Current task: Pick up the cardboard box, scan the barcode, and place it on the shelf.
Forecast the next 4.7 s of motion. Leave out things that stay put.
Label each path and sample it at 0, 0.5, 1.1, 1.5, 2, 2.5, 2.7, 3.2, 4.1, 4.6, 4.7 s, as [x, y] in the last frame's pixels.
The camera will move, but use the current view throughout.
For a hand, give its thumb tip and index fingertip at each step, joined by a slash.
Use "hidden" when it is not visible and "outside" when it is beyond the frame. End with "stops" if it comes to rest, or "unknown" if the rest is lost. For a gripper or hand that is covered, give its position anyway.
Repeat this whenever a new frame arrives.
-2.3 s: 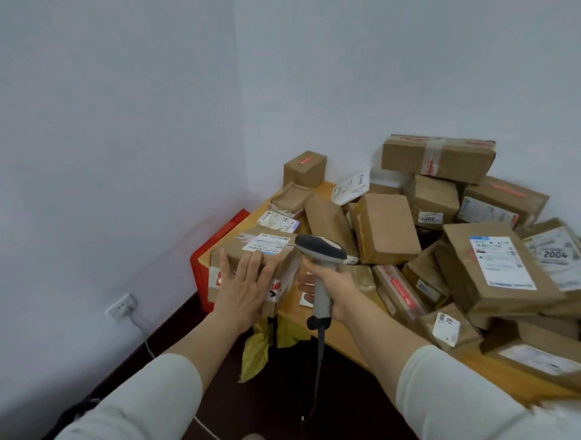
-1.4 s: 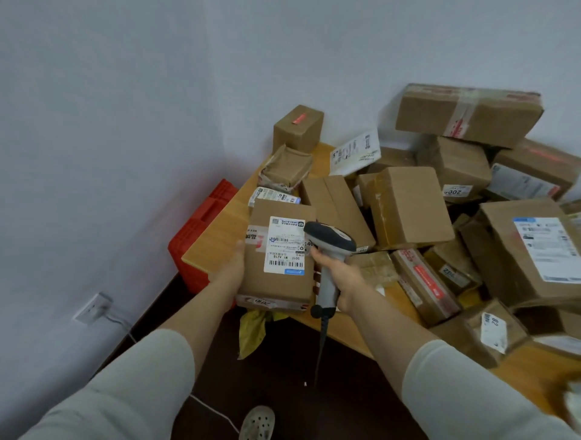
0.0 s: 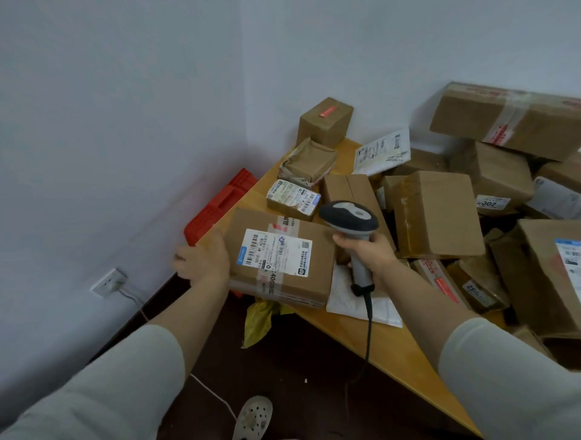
handheld barcode scanner: [354, 234] [347, 252] [361, 236] [384, 249] [403, 253] [391, 299] [307, 421] hidden hidden hidden hidden
cardboard box with red-printed white tape: [280, 256] [276, 259] [269, 212] [272, 204] [272, 205] [266, 382] outside hidden hidden hidden hidden
left hand: [213, 228]/[180, 244] [258, 243]/[259, 259] [286, 247]/[247, 221] [276, 239]/[249, 220] [279, 239]/[244, 215] outside/[231, 342] outside unknown
right hand: [332, 237]/[344, 235] [328, 256]/[336, 250] [336, 241]/[341, 244] [353, 274]/[361, 266] [365, 275]/[379, 268] [350, 328]/[353, 291] outside/[270, 419] unknown

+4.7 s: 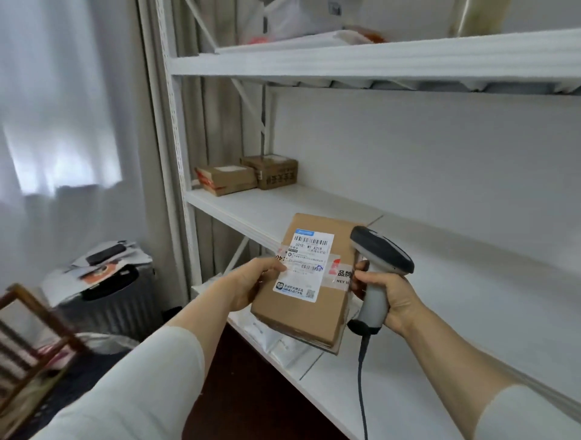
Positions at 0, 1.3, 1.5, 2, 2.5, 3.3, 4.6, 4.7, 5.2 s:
handheld barcode scanner: [379, 269] [301, 182] [297, 178] [301, 186] [308, 191] outside hidden hidden hidden
cardboard box with red-printed white tape: [309, 277] [268, 185] [272, 176] [280, 168] [279, 167] hidden hidden hidden hidden
left hand: [288, 271]/[291, 276] [268, 198]/[271, 183] [274, 184]/[284, 179] [279, 175]/[285, 169] [291, 185]/[302, 172] [473, 412]/[556, 426] unknown
right hand: [351, 277]/[354, 270] [288, 181]/[290, 180] [283, 177]/[287, 179] [291, 188]/[292, 187] [301, 184]/[302, 192] outside unknown

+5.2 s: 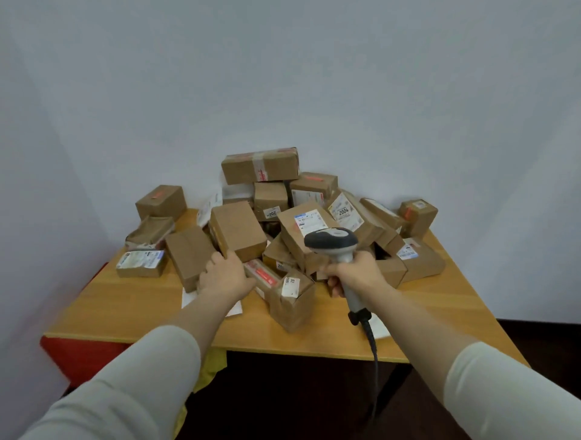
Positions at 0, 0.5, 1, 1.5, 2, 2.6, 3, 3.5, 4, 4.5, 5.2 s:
handheld barcode scanner: [339, 256] [302, 200] [312, 203] [332, 189] [340, 178] [363, 177] [376, 167] [369, 170] [358, 170] [358, 163] [338, 178]
small cardboard box with yellow tape: [238, 230] [238, 230] [236, 221] [283, 198] [299, 193] [294, 195] [319, 145] [283, 140] [273, 163] [271, 166] [269, 177]
left hand: [257, 277]/[232, 257] [270, 225]/[221, 211] [255, 205]/[212, 211] [268, 193]/[279, 195] [306, 213]/[290, 197] [275, 180]/[271, 185] [313, 151]/[290, 175] [302, 147]/[283, 151] [287, 171]/[257, 160] [285, 172]/[256, 162] [261, 177]/[259, 185]
right hand: [324, 273]/[330, 275] [289, 209]/[292, 210] [298, 211]/[301, 212] [311, 193]/[314, 194] [322, 188]/[330, 180] [347, 164]/[341, 181] [359, 142]/[351, 162] [348, 162]/[347, 173] [336, 183]/[343, 185] [336, 179]/[344, 179] [316, 182]/[320, 180]

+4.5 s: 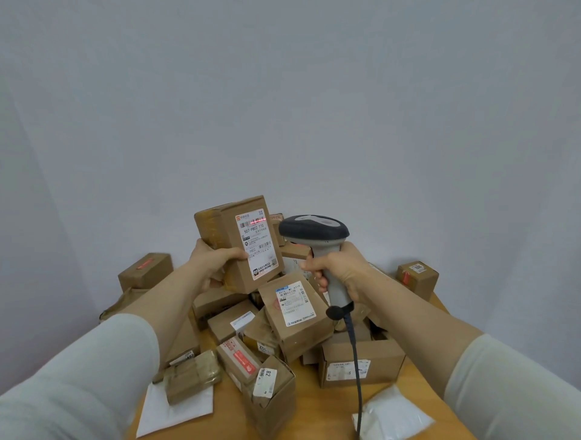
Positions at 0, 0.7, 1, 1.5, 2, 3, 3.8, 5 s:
handheld barcode scanner: [321, 247] [307, 258] [254, 302] outside hidden hidden hidden hidden
small cardboard box with yellow tape: [241, 243] [238, 256] [182, 314] outside hidden hidden hidden hidden
left hand: [249, 254]/[222, 242] [221, 262]/[223, 267] [153, 315]/[170, 323] unknown
right hand: [299, 265]/[307, 265] [281, 265]/[290, 260] [227, 319]/[228, 311] outside unknown

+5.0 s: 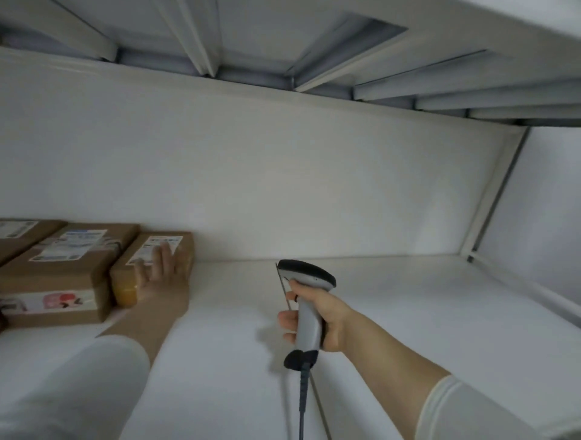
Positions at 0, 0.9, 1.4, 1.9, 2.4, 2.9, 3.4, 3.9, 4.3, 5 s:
handheld barcode scanner: [308, 295] outside hidden hidden outside outside outside outside outside outside
left hand: [183, 287]/[173, 247] outside outside outside outside outside outside outside outside outside
right hand: [283, 285]/[284, 301] outside outside unknown

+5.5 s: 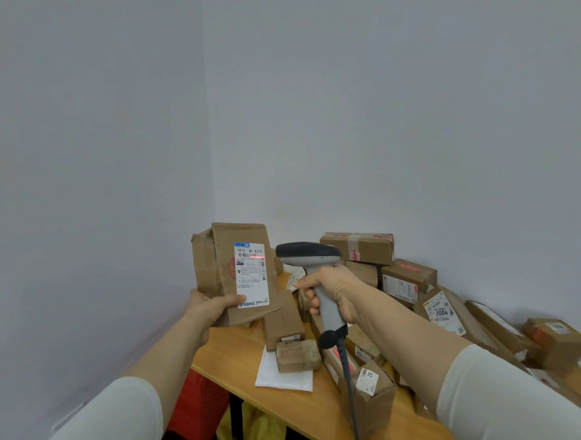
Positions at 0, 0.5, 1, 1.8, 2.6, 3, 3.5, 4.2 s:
handheld barcode scanner: [316, 270] [296, 267] [269, 283] outside hidden hidden hidden hidden
cardboard box with red stamp and blue-white label: [237, 273] [226, 276] [206, 290] outside hidden hidden hidden hidden
left hand: [246, 300]/[215, 293] [233, 303]/[206, 298] [212, 317]/[198, 310] unknown
right hand: [291, 287]/[300, 289] [272, 285]/[280, 287] [243, 305]/[254, 303] outside unknown

